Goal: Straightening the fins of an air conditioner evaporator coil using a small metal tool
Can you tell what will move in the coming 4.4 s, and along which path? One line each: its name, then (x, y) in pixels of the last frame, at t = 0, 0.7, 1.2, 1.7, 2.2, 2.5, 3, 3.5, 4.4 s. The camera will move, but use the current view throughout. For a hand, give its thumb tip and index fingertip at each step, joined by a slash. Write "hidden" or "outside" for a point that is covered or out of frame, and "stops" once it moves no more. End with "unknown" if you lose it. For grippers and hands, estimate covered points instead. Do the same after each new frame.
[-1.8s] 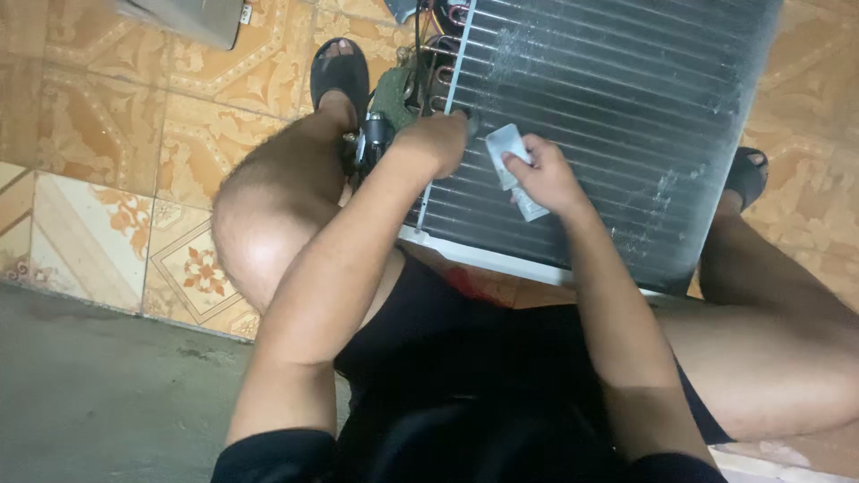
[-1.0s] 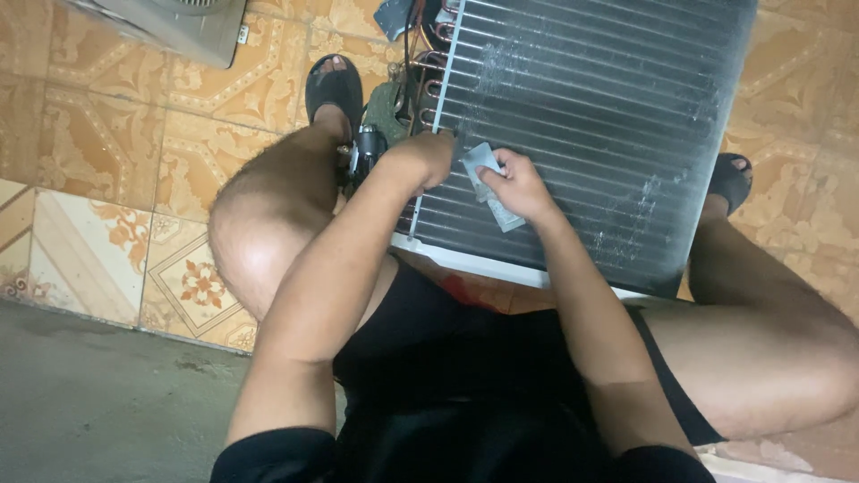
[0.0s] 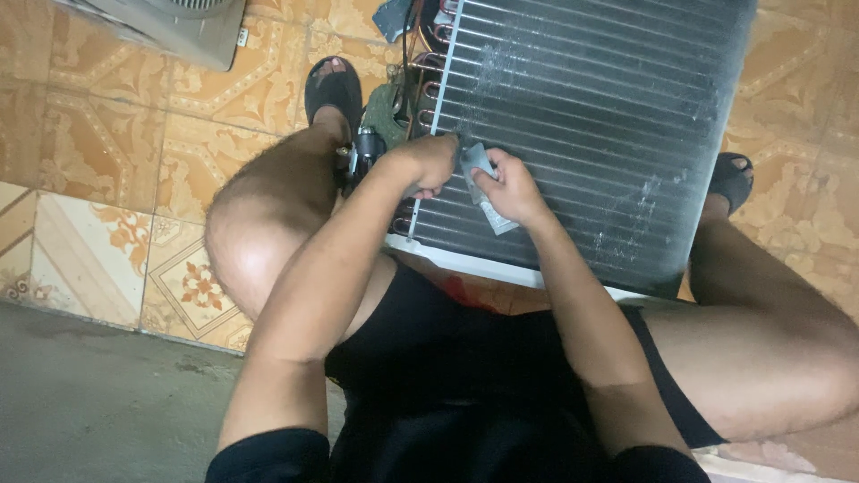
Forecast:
left hand: (446, 169)/(445, 164) (434, 173)/(437, 164) (435, 168)/(439, 166) (436, 171)/(433, 164) (429, 178)/(427, 154) (433, 177)/(434, 149) (433, 174)/(432, 156) (441, 173)/(439, 175) (441, 176)/(438, 182)

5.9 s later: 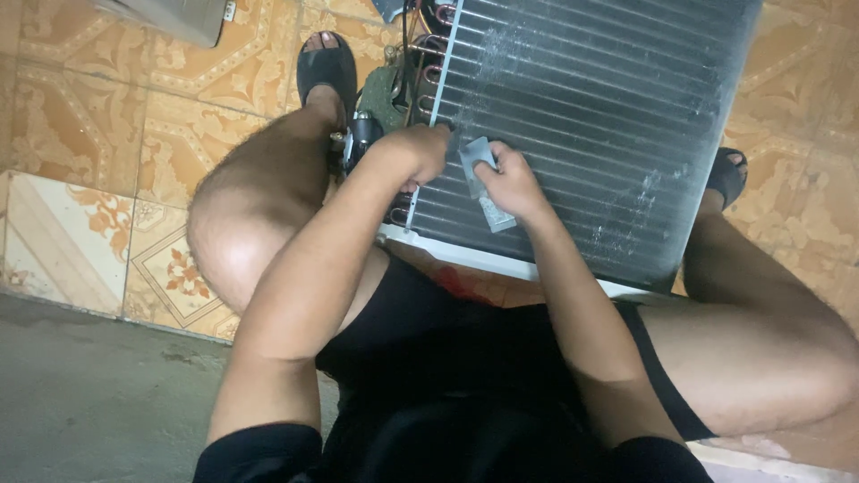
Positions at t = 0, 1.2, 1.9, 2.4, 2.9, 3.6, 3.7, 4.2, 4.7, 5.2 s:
left hand: (426, 170)/(430, 156) (430, 167)/(430, 147) (434, 160)/(428, 156) (429, 167)/(430, 142) (431, 167)/(431, 152) (452, 167)/(451, 152) (450, 168)/(450, 148) (433, 165)/(441, 135) (431, 172)/(437, 137) (435, 170)/(434, 151)

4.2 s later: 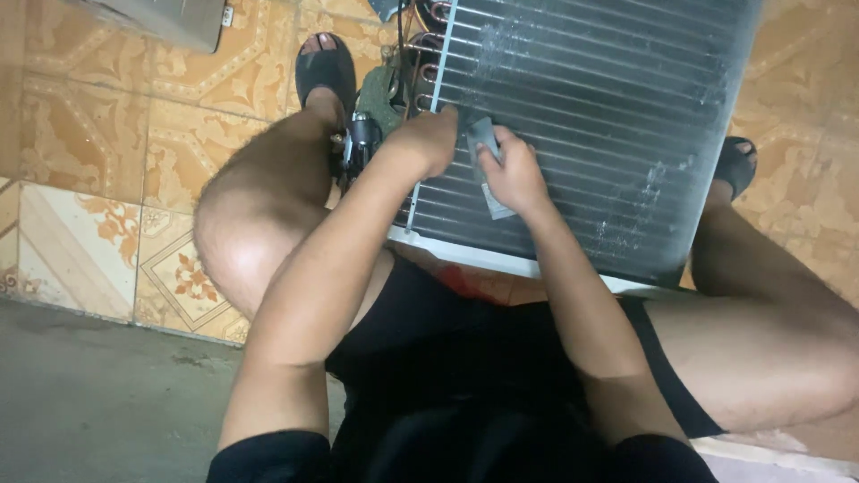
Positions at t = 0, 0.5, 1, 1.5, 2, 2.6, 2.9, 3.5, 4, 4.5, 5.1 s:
left hand: (433, 158)/(441, 128) (432, 165)/(437, 129) (435, 164)/(434, 144) (441, 162)/(439, 153) (445, 158)/(444, 149) (444, 161)/(446, 142) (436, 156)/(443, 125) (436, 158)/(434, 151) (437, 159)/(436, 147) (430, 168)/(432, 145) (427, 175)/(433, 140)
right hand: (480, 147)/(482, 139) (477, 153)/(475, 144) (476, 153)/(476, 148) (470, 155)/(480, 147) (467, 159)/(472, 145) (469, 164)/(468, 153) (471, 151)/(471, 140) (474, 154)/(474, 151) (468, 157)/(473, 150) (469, 157)/(470, 152) (461, 155)/(467, 152)

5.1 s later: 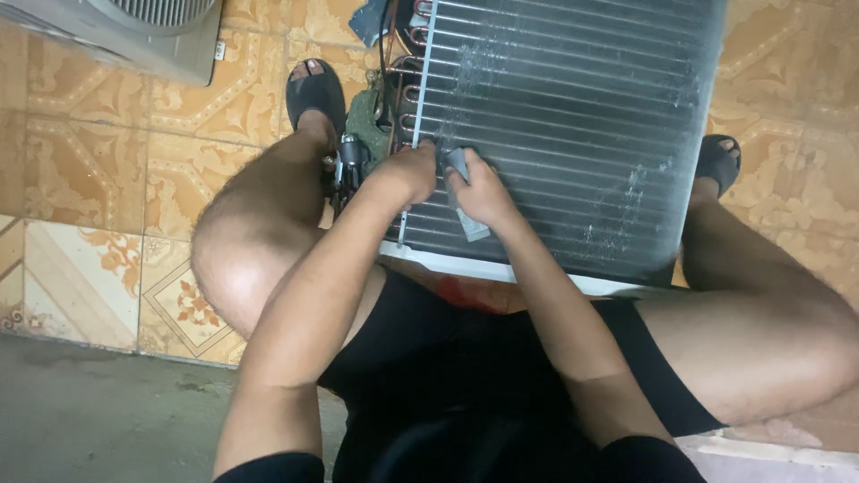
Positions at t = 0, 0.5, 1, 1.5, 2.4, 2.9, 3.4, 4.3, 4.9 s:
wide light-grey metal plate: (464, 192) (466, 191) (463, 192) (466, 191) (470, 179) (472, 184) (481, 178) (479, 178) (473, 179)
left hand: (416, 193)/(421, 160) (414, 188)/(419, 162) (420, 181)/(420, 162) (421, 180)/(423, 161) (416, 174)/(417, 154) (418, 172)/(423, 154) (422, 168)/(429, 148) (436, 163)/(435, 145) (434, 162)/(436, 149)
right hand: (448, 172)/(453, 169) (448, 172)/(454, 170) (447, 173)/(457, 172) (453, 167)/(456, 159) (458, 169)/(466, 153) (460, 173)/(466, 152) (470, 164)/(477, 146) (472, 161)/(474, 147) (464, 164)/(473, 146)

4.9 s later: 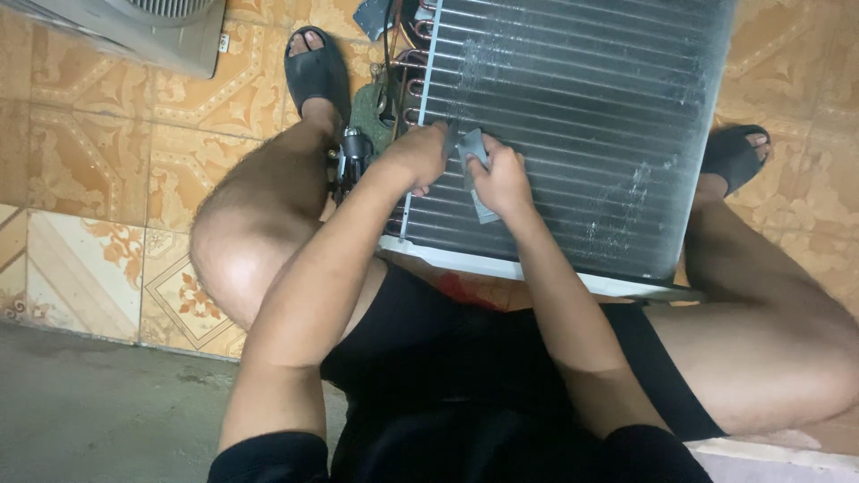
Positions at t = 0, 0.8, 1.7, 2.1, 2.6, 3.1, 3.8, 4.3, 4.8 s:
left hand: (437, 156)/(440, 143) (435, 155)/(438, 141) (444, 145)/(444, 125) (424, 155)/(426, 145) (419, 173)/(416, 179) (425, 170)/(420, 183) (434, 168)/(434, 172) (420, 163)/(424, 137) (432, 170)/(435, 141)
right hand: (468, 159)/(476, 141) (467, 157)/(477, 139) (465, 157)/(467, 134) (468, 173)/(469, 155) (457, 176)/(464, 163) (455, 175)/(461, 160) (454, 174)/(457, 160) (479, 149)/(482, 132) (470, 164)/(469, 152)

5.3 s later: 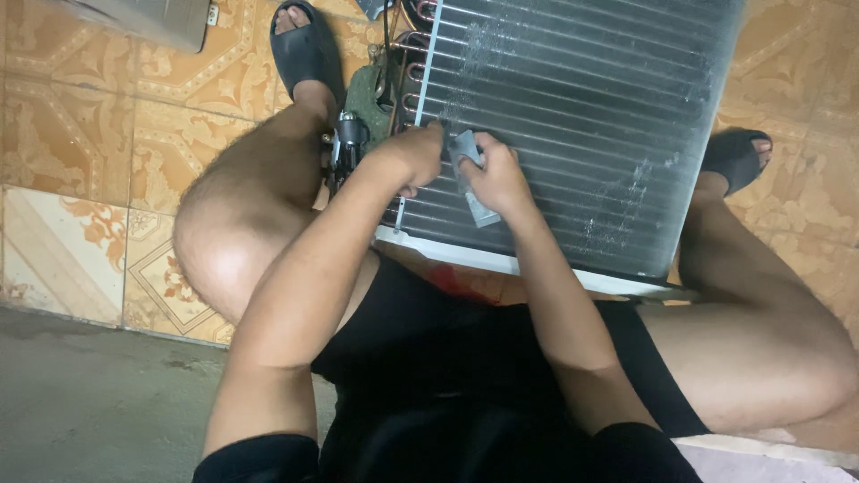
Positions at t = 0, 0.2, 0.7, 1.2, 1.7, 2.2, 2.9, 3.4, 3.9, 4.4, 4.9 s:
wide light-grey metal plate: (472, 176) (470, 176) (500, 157) (512, 157) (506, 139) (539, 116) (511, 132) (505, 135) (504, 136) stops
narrow grey metal strip with blue mark: (444, 136) (446, 137) (447, 110) (446, 120) (424, 113) (440, 113) (420, 100) (423, 117) (423, 126) stops
left hand: (431, 164)/(430, 140) (433, 162)/(432, 148) (436, 131)/(440, 119) (436, 161)/(433, 127) (420, 127)/(428, 115) (433, 127)/(434, 111) (428, 98)/(405, 76) (435, 109)/(417, 100) (432, 118)/(425, 113) (439, 125)/(436, 121) (441, 129)/(443, 116)
right hand: (459, 161)/(464, 143) (455, 161)/(462, 140) (497, 136)/(500, 117) (511, 135)/(512, 117) (508, 140)/(528, 99) (560, 164)/(544, 134) (492, 122)/(499, 98) (490, 139)/(506, 97) (488, 144)/(511, 98) (476, 145)/(499, 99) (480, 144)/(496, 101)

